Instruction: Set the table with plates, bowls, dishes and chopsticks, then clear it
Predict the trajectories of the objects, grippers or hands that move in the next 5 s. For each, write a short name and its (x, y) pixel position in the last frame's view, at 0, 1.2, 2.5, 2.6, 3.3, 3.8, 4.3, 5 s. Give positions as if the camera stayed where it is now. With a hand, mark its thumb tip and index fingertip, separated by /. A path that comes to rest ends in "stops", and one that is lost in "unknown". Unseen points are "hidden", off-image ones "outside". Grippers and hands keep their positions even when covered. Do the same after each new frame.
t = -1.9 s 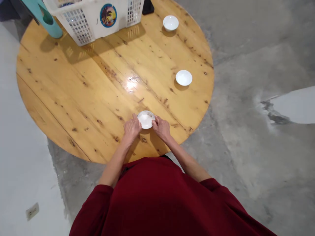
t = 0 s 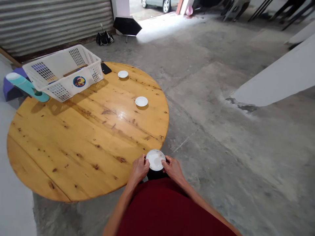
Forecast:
small white dish: (156, 159) (194, 121) (141, 105) (141, 105) (140, 105) (158, 100) (180, 75) (159, 68)
left hand: (146, 160)/(148, 160) (188, 122)/(187, 124) (140, 108)/(135, 109) (140, 108)/(135, 109) (140, 108)/(140, 111) (155, 102)/(155, 104) (179, 78)/(179, 80) (158, 70)/(158, 73)
right hand: (163, 160)/(159, 162) (200, 118)/(197, 123) (145, 100)/(142, 102) (144, 100)/(140, 101) (145, 103)/(146, 105) (161, 97)/(161, 101) (184, 71)/(184, 76) (161, 65)/(162, 69)

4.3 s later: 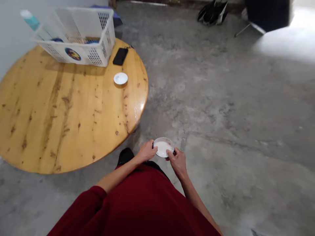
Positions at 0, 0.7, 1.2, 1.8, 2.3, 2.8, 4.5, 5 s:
small white dish: (163, 147) (156, 111) (130, 86) (120, 86) (119, 87) (120, 88) (149, 74) (158, 72)
left hand: (155, 149)/(155, 149) (150, 113)/(150, 116) (124, 89)/(126, 91) (115, 89)/(114, 90) stops
right hand: (166, 151)/(166, 153) (159, 111)/(160, 116) (134, 85)/(135, 89) (123, 83)/(123, 86) (124, 84)/(121, 84) (123, 85)/(122, 85) (152, 71)/(150, 74) (163, 71)/(160, 76)

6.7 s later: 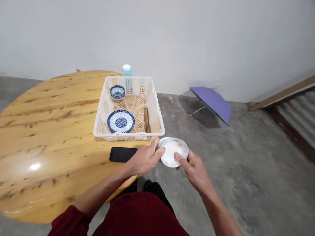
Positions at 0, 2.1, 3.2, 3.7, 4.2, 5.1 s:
small white dish: (173, 152) (139, 98) (138, 99) (138, 99) (141, 100) (141, 100)
left hand: (164, 149)/(164, 147) (136, 98)/(133, 97) unknown
right hand: (174, 153)/(173, 153) (139, 98)/(140, 96) (141, 99)/(142, 98) (141, 99)/(141, 97) (145, 91)/(143, 89) (139, 117)/(139, 115)

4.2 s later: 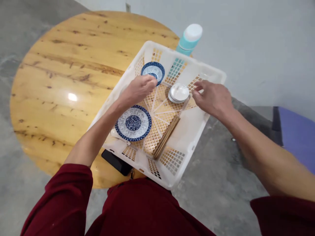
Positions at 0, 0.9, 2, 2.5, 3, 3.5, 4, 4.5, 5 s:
blue and white patterned plate: (133, 123) (133, 124) (139, 121) (141, 124) (123, 180) (78, 229) (58, 210) (42, 188) (16, 178)
left hand: (152, 84)/(153, 90) (119, 128)/(118, 125) (123, 128)/(124, 126) unknown
right hand: (194, 93)/(194, 85) (157, 131)/(158, 125) (147, 125)/(149, 124) (153, 131)/(156, 130) (123, 198)/(132, 182) outside/(84, 228) (48, 221)/(64, 205) (41, 187)/(50, 183) (2, 187)/(18, 181)

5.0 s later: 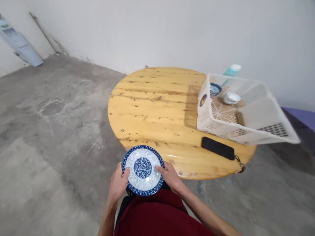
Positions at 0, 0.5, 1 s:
blue and white patterned plate: (143, 169) (132, 153) (131, 126)
left hand: (129, 168)/(128, 168) (120, 146)/(121, 149) (124, 118)/(125, 120)
right hand: (155, 166)/(153, 167) (142, 154)/(141, 156) (139, 128)/(137, 133)

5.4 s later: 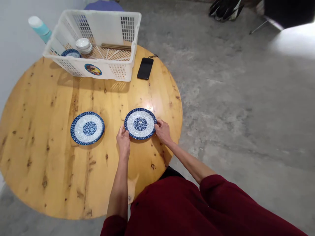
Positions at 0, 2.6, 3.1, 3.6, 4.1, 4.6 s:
left hand: (129, 130)/(126, 124) (126, 137)/(127, 136) unknown
right hand: (156, 125)/(151, 123) (157, 128)/(155, 130) (157, 146)/(157, 146) (153, 164)/(152, 163) (169, 169)/(166, 167) (172, 176)/(168, 173)

